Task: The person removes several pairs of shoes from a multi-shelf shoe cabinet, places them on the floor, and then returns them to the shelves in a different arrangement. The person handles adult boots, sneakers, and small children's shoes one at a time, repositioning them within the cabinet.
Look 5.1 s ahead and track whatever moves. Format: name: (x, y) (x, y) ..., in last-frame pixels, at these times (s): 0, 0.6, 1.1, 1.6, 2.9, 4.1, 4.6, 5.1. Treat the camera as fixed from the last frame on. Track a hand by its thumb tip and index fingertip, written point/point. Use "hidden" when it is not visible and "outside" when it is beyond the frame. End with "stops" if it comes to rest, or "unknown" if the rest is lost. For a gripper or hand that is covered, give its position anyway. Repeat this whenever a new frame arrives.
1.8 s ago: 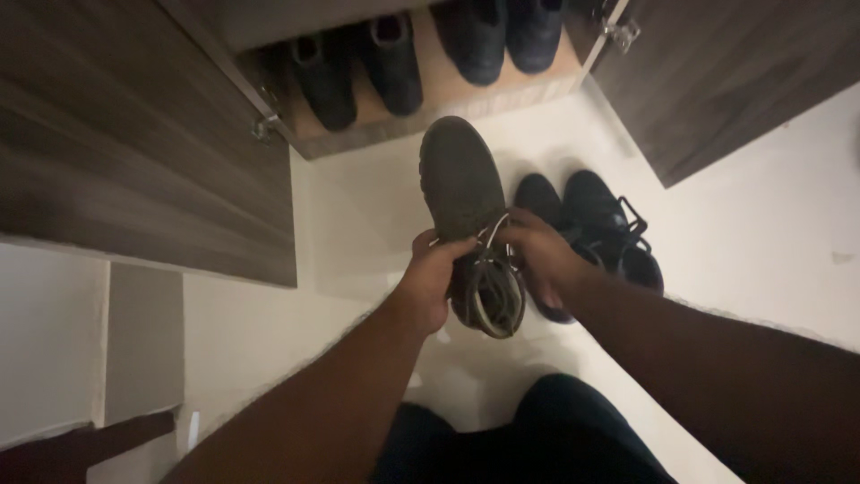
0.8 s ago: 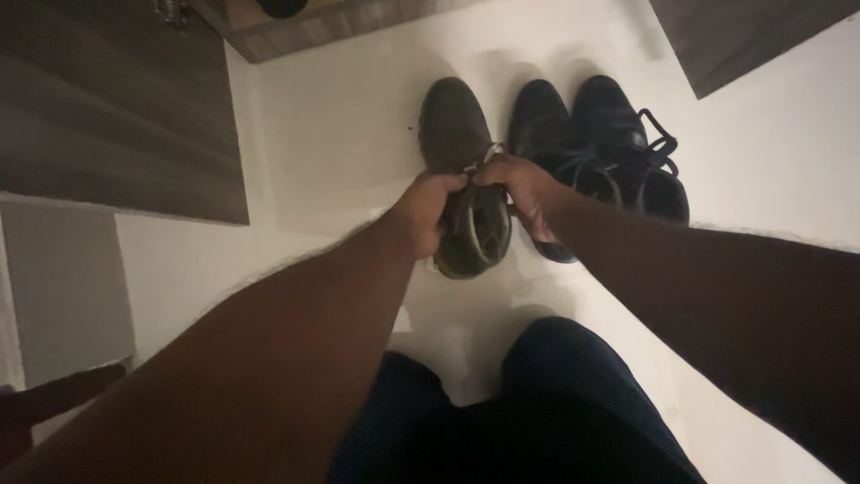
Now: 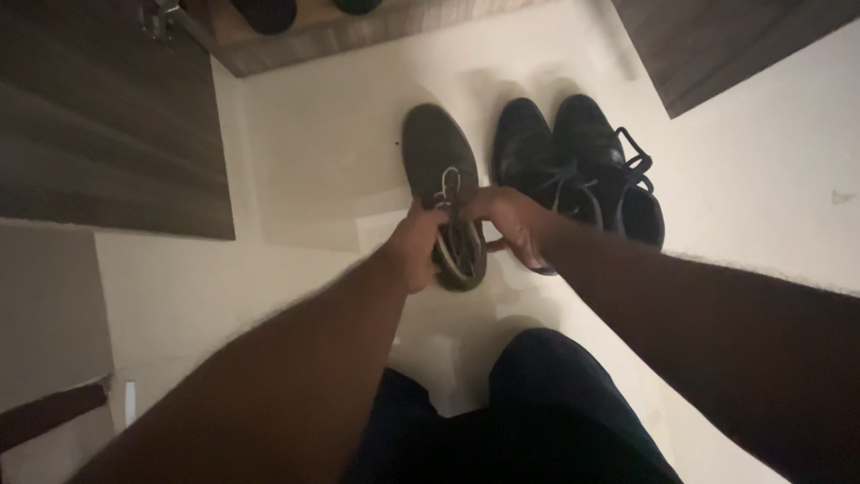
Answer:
olive boot with light laces: (446, 192) (616, 123) (616, 123) (616, 123) hidden hidden hidden hidden
left hand: (451, 210)/(441, 202) (396, 153)/(358, 150) outside unknown
right hand: (460, 214)/(449, 211) (576, 136)/(553, 125) outside unknown

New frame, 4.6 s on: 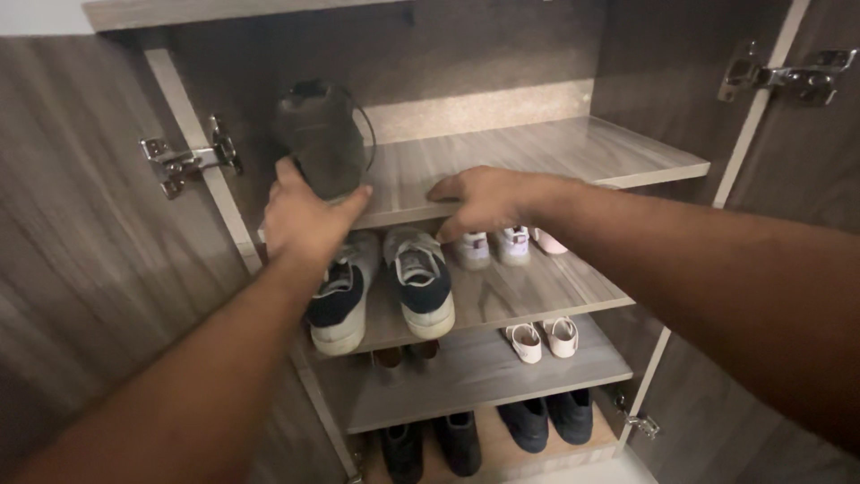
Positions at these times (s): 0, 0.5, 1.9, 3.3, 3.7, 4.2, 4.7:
olive boot with dark laces: (324, 141) (331, 137) (331, 154) (340, 165) (341, 165) (345, 172) (354, 180)
left hand: (367, 194)/(291, 162) (380, 195)/(286, 152) (365, 197)/(286, 162) (303, 158)/(305, 168) (306, 161)/(333, 174) (312, 166)/(330, 177) (314, 177)/(337, 193)
right hand: (445, 242)/(433, 195) (446, 236)/(434, 195) (443, 247)/(430, 203) (367, 186)/(378, 175) (337, 209)/(361, 196) (351, 225)/(373, 204) (370, 259)/(380, 204)

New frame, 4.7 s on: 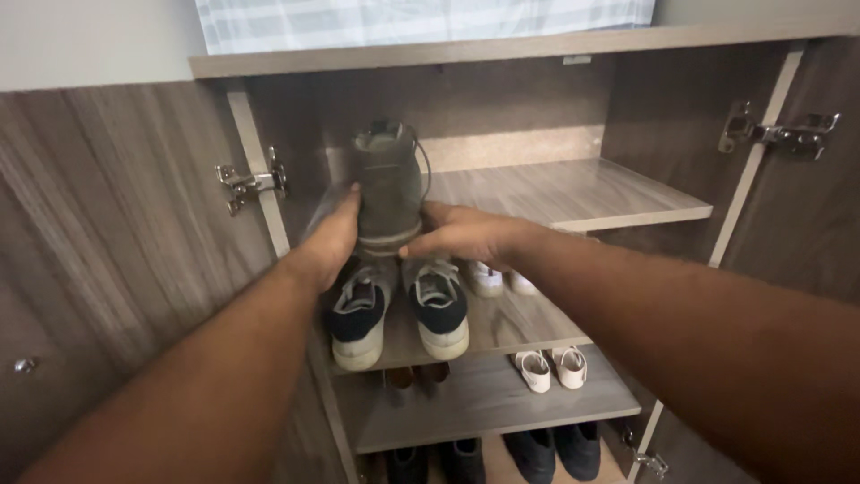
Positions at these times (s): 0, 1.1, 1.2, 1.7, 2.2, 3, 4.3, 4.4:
olive boot with dark laces: (388, 188) (391, 220) (398, 229) (400, 228) (390, 237) (418, 273) (428, 352) (429, 355)
left hand: (353, 185)/(367, 203) (359, 230)/(364, 216) (366, 232)/(373, 216) (367, 234)/(357, 217) (357, 232)/(380, 233) (396, 213)/(439, 235) (395, 338)/(436, 342) (392, 343)/(437, 349)
right hand: (403, 254)/(409, 211) (419, 227)/(415, 237) (425, 236)/(421, 241) (409, 246)/(426, 204) (411, 264)/(415, 221) (444, 221)/(433, 238) (479, 327)/(452, 316) (479, 336)/(453, 321)

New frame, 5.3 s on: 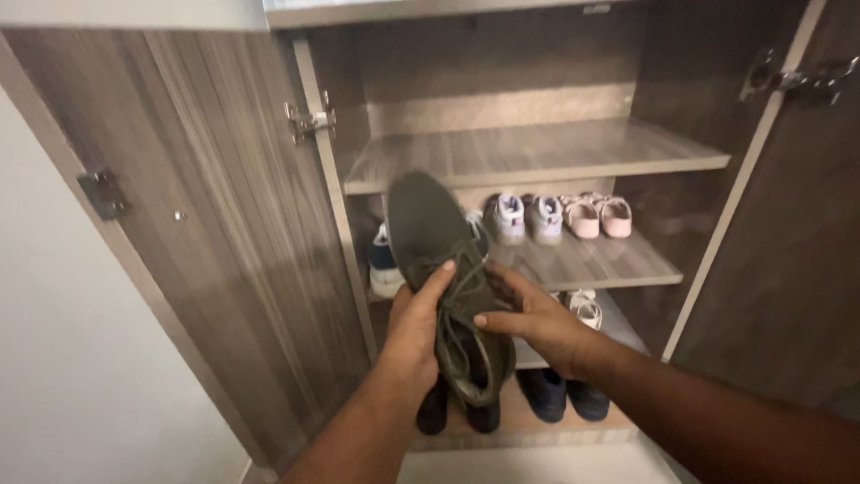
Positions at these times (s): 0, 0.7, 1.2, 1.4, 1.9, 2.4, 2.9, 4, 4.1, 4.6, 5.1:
olive boot with dark laces: (450, 285) (443, 330) (438, 349) (443, 366) (481, 416) (480, 417) (480, 420) (465, 400) (467, 400) (468, 404) (482, 407)
left hand: (446, 263)/(458, 261) (454, 325)/(458, 315) (454, 341)/(455, 340) (450, 355)/(454, 356) (453, 376)/(471, 391) (450, 379)/(469, 394) (451, 382)/(447, 367) (475, 373)/(448, 354) (470, 377)/(448, 356) (482, 371)/(447, 352) (469, 368)/(424, 361)
right hand: (482, 319)/(482, 266) (477, 414)/(484, 324) (471, 434)/(473, 341) (479, 432)/(481, 359) (530, 352)/(508, 374) (511, 359)/(499, 390) (519, 364)/(504, 392) (517, 354)/(490, 380) (518, 354)/(489, 376) (502, 334)/(474, 359) (514, 338)/(506, 346)

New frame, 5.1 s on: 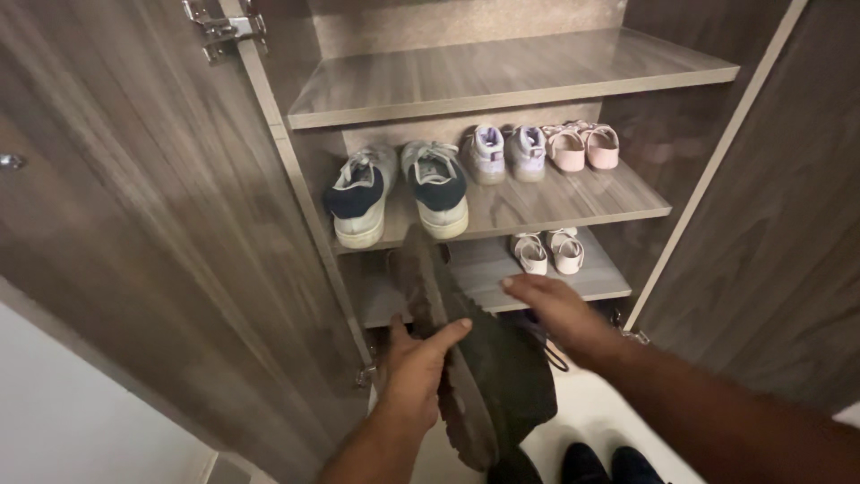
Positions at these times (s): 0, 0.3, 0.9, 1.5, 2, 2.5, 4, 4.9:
olive boot with dark laces: (477, 356) (494, 354) (482, 352) (467, 348) (458, 358) (454, 377) (450, 457) outside
left hand: (463, 317)/(409, 311) (467, 320)/(410, 314) (452, 314)/(432, 309) (471, 307)/(418, 301) (464, 328)/(477, 332) (455, 366)/(466, 366) (454, 433)/(449, 427) outside
right hand: (509, 279)/(498, 288) (519, 288)/(503, 312) (502, 325)/(487, 323) (503, 293)/(478, 325) (489, 336)/(471, 343) (484, 368)/(464, 368) (473, 459)/(478, 441) outside/(456, 478)

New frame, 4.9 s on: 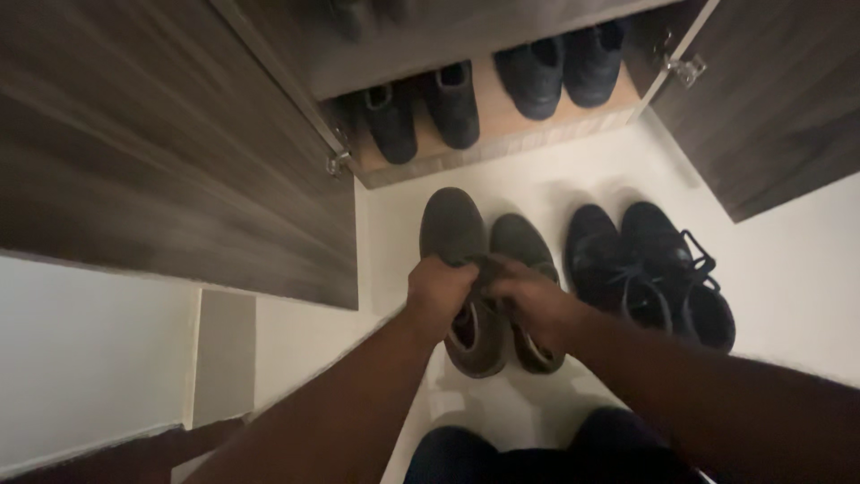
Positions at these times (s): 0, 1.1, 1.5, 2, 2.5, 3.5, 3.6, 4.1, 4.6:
olive boot with dark laces: (462, 280) (468, 291) (470, 261) stops
left hand: (474, 269)/(465, 276) (476, 304)/(452, 279) (478, 287)/(464, 278) (442, 219)/(434, 206) (426, 159)/(418, 137) (402, 13)/outside (406, 19)/outside (405, 7)/outside (381, 9)/outside
right hand: (483, 289)/(467, 258) (478, 333)/(468, 318) (503, 315)/(487, 303) (512, 244)/(500, 231) (504, 124)/(496, 104) outside outside outside outside

